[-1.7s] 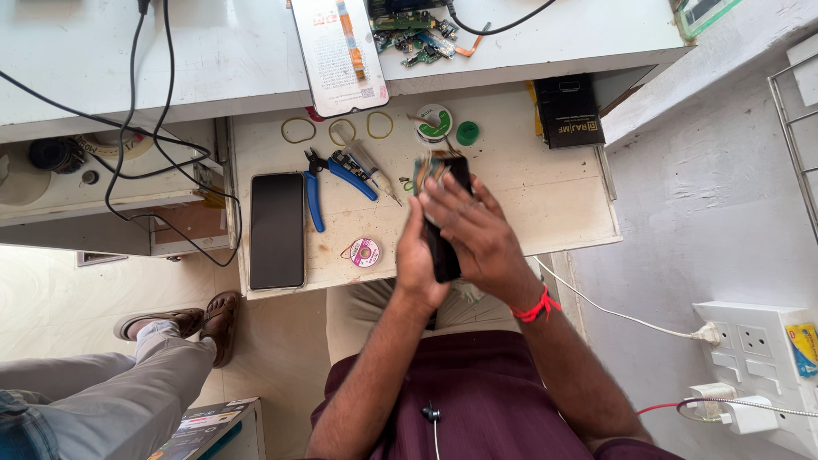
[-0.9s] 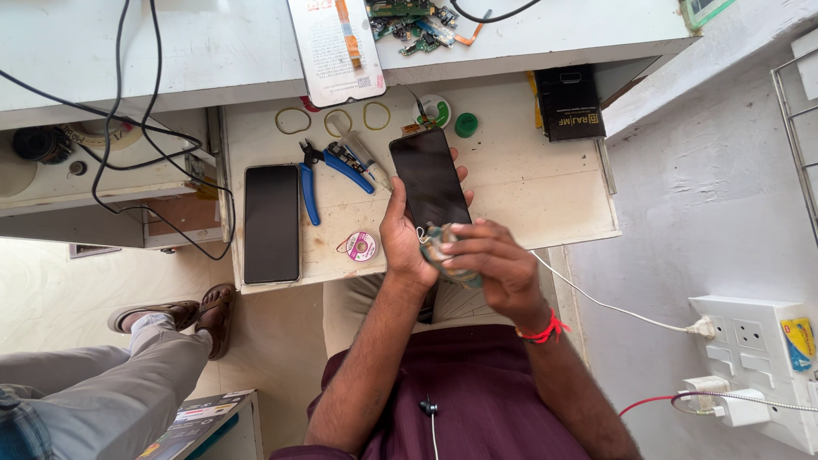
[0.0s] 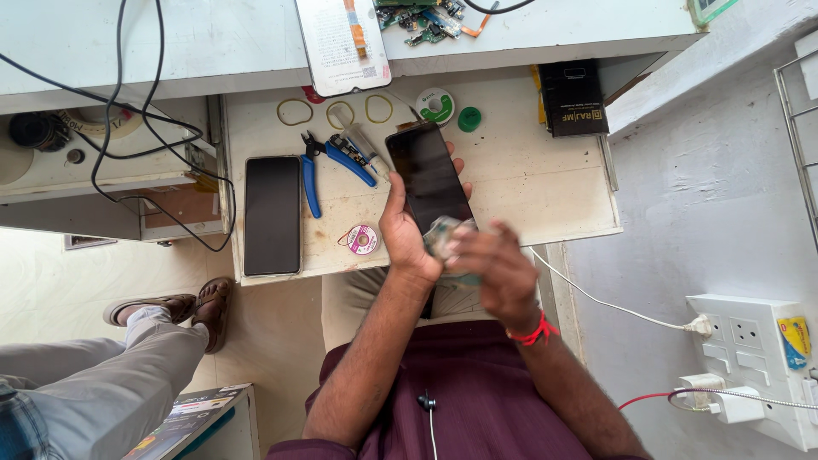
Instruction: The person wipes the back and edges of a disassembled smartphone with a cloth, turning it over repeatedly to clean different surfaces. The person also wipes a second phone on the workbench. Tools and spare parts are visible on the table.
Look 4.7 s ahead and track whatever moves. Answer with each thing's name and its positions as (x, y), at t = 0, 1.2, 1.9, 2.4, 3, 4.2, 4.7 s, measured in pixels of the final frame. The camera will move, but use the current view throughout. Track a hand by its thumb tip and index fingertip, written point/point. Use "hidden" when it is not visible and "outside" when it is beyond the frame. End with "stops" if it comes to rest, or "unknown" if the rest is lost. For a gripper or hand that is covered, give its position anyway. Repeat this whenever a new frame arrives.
phone display panel with orange flex cable: (429, 183) (436, 178) (433, 183) (442, 204) (438, 201) (440, 202) (433, 197)
green and beige striped cloth: (450, 247) (434, 161) (464, 242) (541, 241) (446, 270) (448, 248) (447, 263)
left hand: (387, 173)/(426, 143) (413, 185)/(442, 158) (393, 171)/(437, 149) (435, 190)/(432, 157) (407, 177)/(443, 163) (400, 178)/(440, 156) (386, 178)/(422, 149)
right hand: (486, 247)/(459, 256) (454, 256)/(438, 172) (501, 249)/(479, 235) (580, 211)/(607, 179) (434, 229)/(441, 170) (477, 247)/(434, 223) (472, 251)/(436, 252)

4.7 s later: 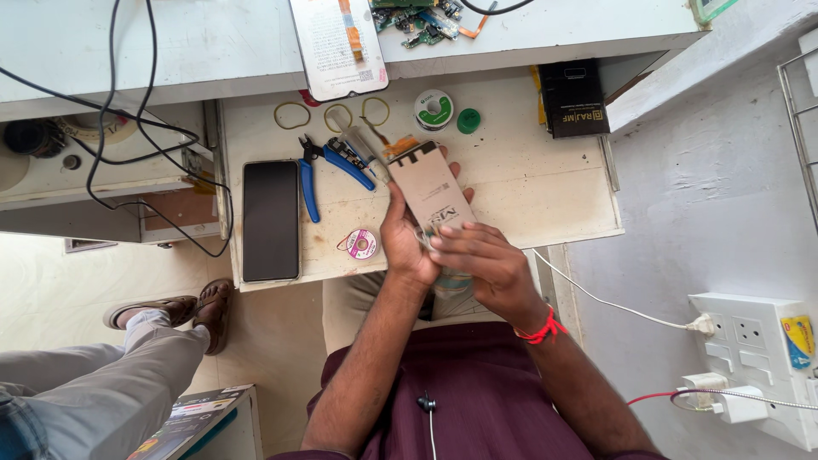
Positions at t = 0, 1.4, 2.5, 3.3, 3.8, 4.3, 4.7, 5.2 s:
phone display panel with orange flex cable: (432, 199) (434, 205) (440, 205) (441, 208) (437, 206) (438, 215) stops
green and beige striped cloth: (446, 266) (446, 269) (460, 257) (461, 264) (457, 264) (444, 283) (443, 283) (459, 268)
left hand: (386, 181)/(421, 152) (386, 181)/(428, 158) (416, 176)/(449, 165) (417, 180)/(450, 167) (407, 175)/(445, 163) (402, 180)/(446, 163) (387, 184)/(450, 168) (404, 187)/(447, 173)
right hand: (471, 254)/(435, 254) (466, 265)/(449, 258) (464, 180)/(450, 151) (454, 190)/(440, 153) (459, 196)/(458, 158) (428, 206)/(419, 167) (441, 205)/(421, 191) (436, 192)/(426, 185)

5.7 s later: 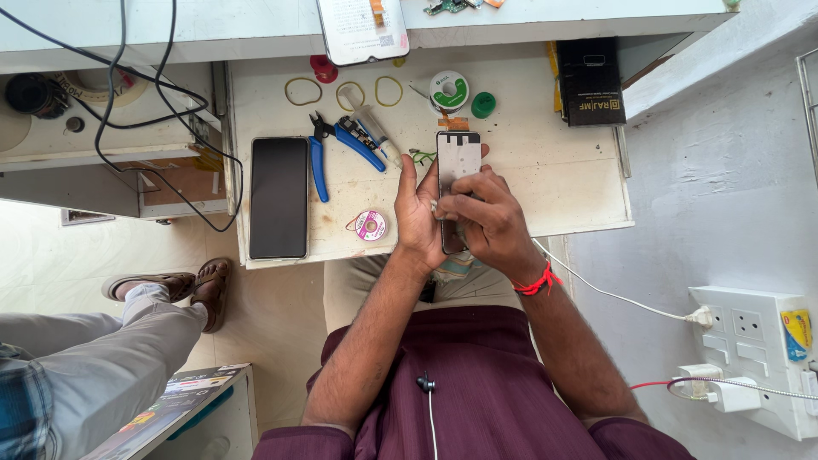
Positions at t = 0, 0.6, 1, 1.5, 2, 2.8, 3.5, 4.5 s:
green and beige striped cloth: (456, 262) (455, 271) (467, 260) (462, 277) (462, 275) (464, 257) stops
left hand: (401, 158)/(467, 143) (420, 161)/(460, 144) (437, 167)/(438, 130) (455, 181)/(427, 134) (457, 181)/(430, 134) (449, 177)/(425, 129) (454, 179)/(430, 130) (438, 177)/(429, 130)
right hand: (461, 209)/(443, 208) (464, 257)/(453, 262) (485, 237)/(479, 234) (477, 252)/(475, 242) (476, 248)/(479, 244) (467, 220)/(469, 220) (466, 200)/(466, 205) (458, 189)/(464, 188)

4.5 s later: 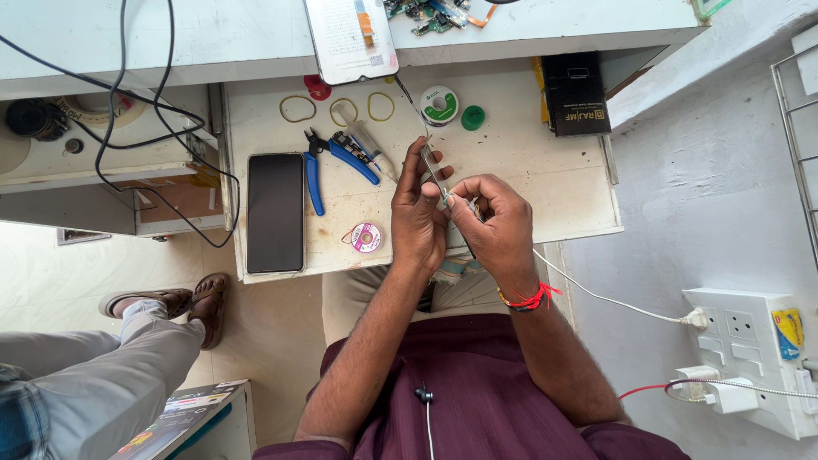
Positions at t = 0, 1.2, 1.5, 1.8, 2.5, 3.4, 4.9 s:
phone display panel with orange flex cable: (445, 197) (467, 199) (461, 199) (447, 193) (443, 193) (449, 204) (445, 177)
green and beige striped cloth: (458, 262) (469, 254) (477, 240) (522, 232) (492, 227) (475, 242) (488, 253)
left hand: (431, 187)/(421, 141) (472, 200)/(439, 139) (461, 198)/(431, 139) (426, 172)/(425, 139) (400, 174)/(444, 148) (449, 192)/(434, 162) (456, 163)/(427, 138)
right hand: (451, 198)/(457, 197) (452, 146)/(449, 150) (463, 164)/(459, 164) (543, 178)/(553, 167) (420, 273)/(433, 197) (490, 235)/(472, 194) (485, 215)/(478, 212)

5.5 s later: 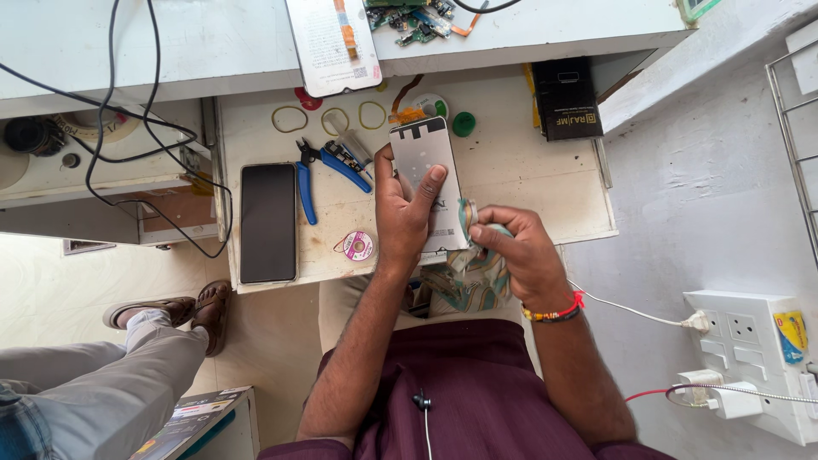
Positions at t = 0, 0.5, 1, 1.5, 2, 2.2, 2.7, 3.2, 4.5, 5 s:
phone display panel with orange flex cable: (428, 184) (461, 212) (450, 203) (457, 211) (442, 204) (454, 213) (415, 188) (426, 188) (458, 218) (442, 198)
green and beige striped cloth: (476, 262) (501, 232) (492, 239) (496, 234) (486, 247) (489, 248) (497, 246) (461, 256) (473, 236) (464, 256)
left hand: (439, 169)/(414, 146) (476, 200)/(445, 165) (467, 193)/(431, 160) (473, 206)/(443, 170) (461, 193)/(428, 160) (468, 202)/(437, 168) (409, 176)/(392, 152) (406, 167)/(417, 140) (417, 197)/(445, 157) (403, 179)/(429, 145)
right hand: (473, 228)/(468, 226) (495, 162)/(490, 160) (483, 189)/(479, 185) (490, 159)/(490, 155) (476, 179)/(471, 161) (486, 168)/(488, 147) (515, 216)/(508, 206) (467, 244)/(461, 231) (455, 184)/(458, 175) (462, 252)/(473, 250)

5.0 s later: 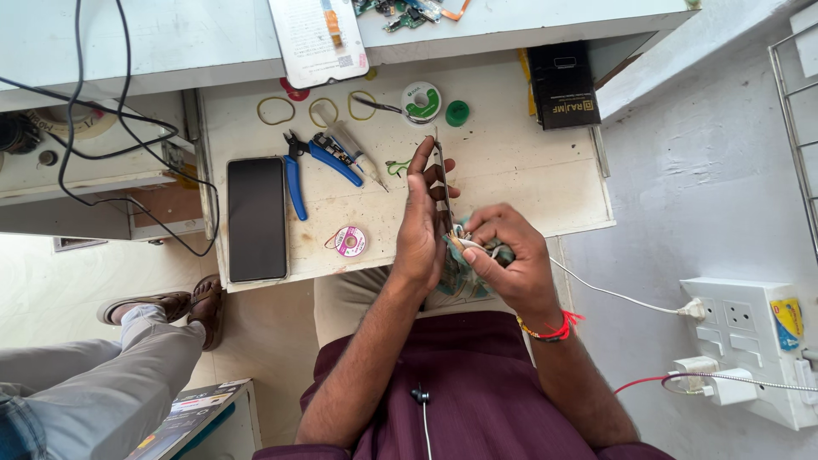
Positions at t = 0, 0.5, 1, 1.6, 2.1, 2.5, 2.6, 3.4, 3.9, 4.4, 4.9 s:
green and beige striped cloth: (467, 256) (467, 261) (470, 257) (470, 259) (467, 257) (463, 249) (462, 250) (466, 252) (465, 263) (465, 236) (463, 247)
left hand: (405, 176)/(430, 141) (422, 173)/(430, 138) (423, 173)/(426, 139) (423, 176)/(422, 142) (417, 177)/(416, 143) (417, 176)/(417, 142) (416, 175)/(416, 143) (417, 178)/(418, 142) (413, 177)/(413, 145) (426, 184)/(423, 149) (419, 178)/(418, 145)
right hand: (465, 251)/(475, 249) (445, 252)/(451, 249) (452, 249)/(454, 242) (452, 246)/(456, 240) (449, 245)/(451, 241) (445, 220)/(445, 216) (445, 228)/(446, 223) (446, 230)/(448, 227) (447, 253)/(451, 249) (440, 168)/(442, 167) (444, 214)/(444, 213)

